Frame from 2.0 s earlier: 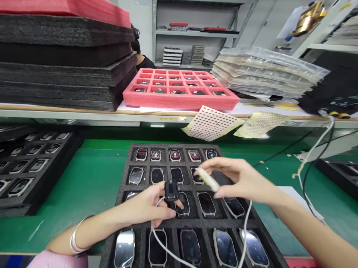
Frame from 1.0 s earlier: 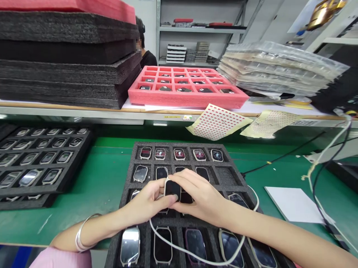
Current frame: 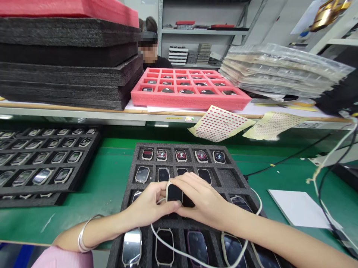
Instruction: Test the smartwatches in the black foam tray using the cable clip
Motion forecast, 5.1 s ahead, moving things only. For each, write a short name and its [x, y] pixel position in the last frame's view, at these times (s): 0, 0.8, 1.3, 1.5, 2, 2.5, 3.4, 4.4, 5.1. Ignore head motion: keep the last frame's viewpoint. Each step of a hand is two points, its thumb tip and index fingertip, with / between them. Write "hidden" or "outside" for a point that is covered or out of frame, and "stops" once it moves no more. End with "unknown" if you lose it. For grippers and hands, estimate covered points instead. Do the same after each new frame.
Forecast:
silver smartwatch: [175, 193] [174, 189] [176, 188] [174, 191] [228, 178] stops
silver smartwatch: [204, 176] [204, 176] [204, 176] [204, 176] [204, 176] [207, 179] [170, 187] [174, 195] [177, 196]
left hand: [185, 205]/[183, 200] [185, 200]/[184, 194] [187, 202]/[182, 194] [187, 201]/[182, 195] [190, 210]/[190, 201] [189, 213]/[187, 198] [181, 196]/[181, 190] [183, 203]/[180, 200] [181, 208]/[179, 203]
right hand: [174, 201]/[169, 184] [174, 202]/[169, 176] [175, 199]/[170, 178] [174, 200]/[169, 180] [223, 191]/[216, 174] [210, 184]/[204, 176] [177, 194]/[167, 180] [177, 202]/[170, 181] [183, 204]/[174, 182]

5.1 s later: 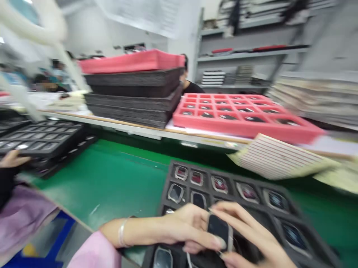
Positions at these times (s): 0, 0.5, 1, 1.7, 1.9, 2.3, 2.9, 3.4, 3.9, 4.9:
black test clip with white cable: hidden hidden hidden hidden [209, 223] [231, 253] [212, 237] hidden hidden hidden
silver smartwatch: [220, 232] [215, 223] [210, 215] [213, 229] [219, 228] [254, 228] hidden hidden [253, 222] [253, 222]
silver smartwatch: [225, 215] [225, 215] [225, 215] [225, 215] [225, 215] [225, 215] [225, 220] [215, 233] [208, 220] [204, 223]

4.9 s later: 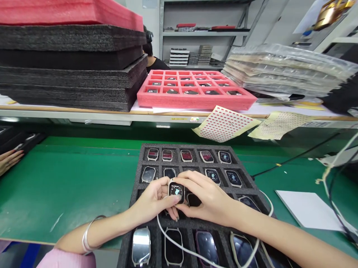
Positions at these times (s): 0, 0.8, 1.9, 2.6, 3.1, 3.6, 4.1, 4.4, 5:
black test clip with white cable: hidden hidden [178, 211] [159, 197] hidden hidden hidden [158, 187] [146, 202]
silver smartwatch: [176, 191] [176, 193] [189, 175] stops
silver smartwatch: [169, 173] [169, 173] [169, 173] [166, 191] [166, 201] [165, 204] [167, 203] [171, 174] [167, 174]
left hand: [186, 195]/[179, 192] [185, 196]/[179, 191] [188, 242]/[181, 216] [168, 220]/[173, 199] [174, 208]/[178, 202] [173, 207]/[174, 209] [173, 208]/[175, 200] [166, 188]/[166, 194] [149, 200]/[156, 214]
right hand: [181, 199]/[172, 184] [178, 203]/[174, 187] [188, 179]/[179, 172] [171, 198]/[160, 180] [164, 223]/[160, 194] [162, 219]/[155, 188] [167, 207]/[159, 188] [168, 180]/[162, 166] [146, 180]/[149, 173]

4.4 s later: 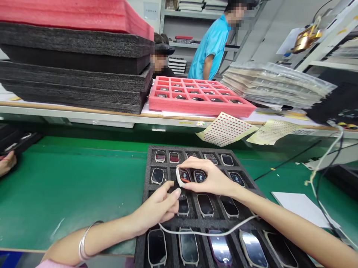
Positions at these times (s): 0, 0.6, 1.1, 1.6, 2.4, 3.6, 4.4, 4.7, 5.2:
black test clip with white cable: [174, 188] [164, 202] [162, 195] hidden hidden hidden [148, 199] [139, 212] [140, 227]
silver smartwatch: [184, 176] [179, 176] [176, 176] stops
silver smartwatch: [157, 176] [157, 174] [170, 185] [163, 194] [162, 200] [160, 200] [161, 172] [154, 179] [154, 179]
left hand: [184, 188]/[181, 195] [169, 200]/[172, 214] [174, 207]/[174, 200] [172, 199]/[174, 196] [168, 202]/[172, 200] [166, 202]/[167, 202] [160, 206]/[157, 191] [151, 217]/[149, 206] [154, 248]/[152, 209]
right hand: [182, 181]/[176, 168] [156, 182]/[159, 175] [173, 198]/[165, 175] [170, 198]/[160, 186] [166, 207]/[157, 190] [163, 209]/[155, 191] [160, 179]/[158, 168] [157, 194]/[158, 188] [157, 191]/[152, 195]

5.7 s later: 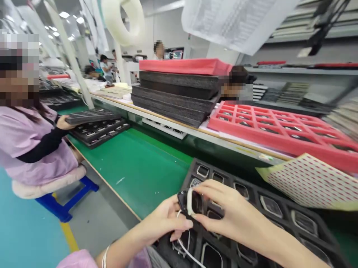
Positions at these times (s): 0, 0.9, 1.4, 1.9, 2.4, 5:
silver smartwatch: [194, 202] [186, 216] [186, 218] [186, 219] [186, 220] [192, 210]
left hand: [194, 223]/[193, 204] [194, 219]/[198, 213] [194, 220]/[198, 215] [194, 222]/[197, 217] [194, 222]/[198, 215] [204, 227]/[196, 231]
right hand: [197, 211]/[190, 198] [188, 226]/[183, 203] [187, 230]/[183, 204] [187, 229]/[185, 206] [188, 227]/[186, 208] [198, 235]/[192, 215]

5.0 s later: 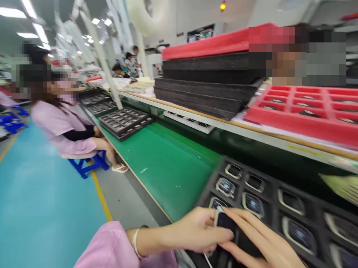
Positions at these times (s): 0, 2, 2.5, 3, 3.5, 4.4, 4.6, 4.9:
silver smartwatch: [226, 226] [258, 239] [258, 239] [258, 239] [258, 239] [258, 239] [258, 239] hidden
silver smartwatch: hidden outside [254, 253] [254, 265] [253, 265] outside outside [256, 267]
left hand: [238, 237]/[227, 239] outside outside/[266, 263] outside outside outside outside outside
right hand: [229, 243]/[221, 220] outside outside/[245, 240] outside/[243, 243] outside/[244, 243] outside/[262, 255] outside/[260, 249] outside/[246, 243]

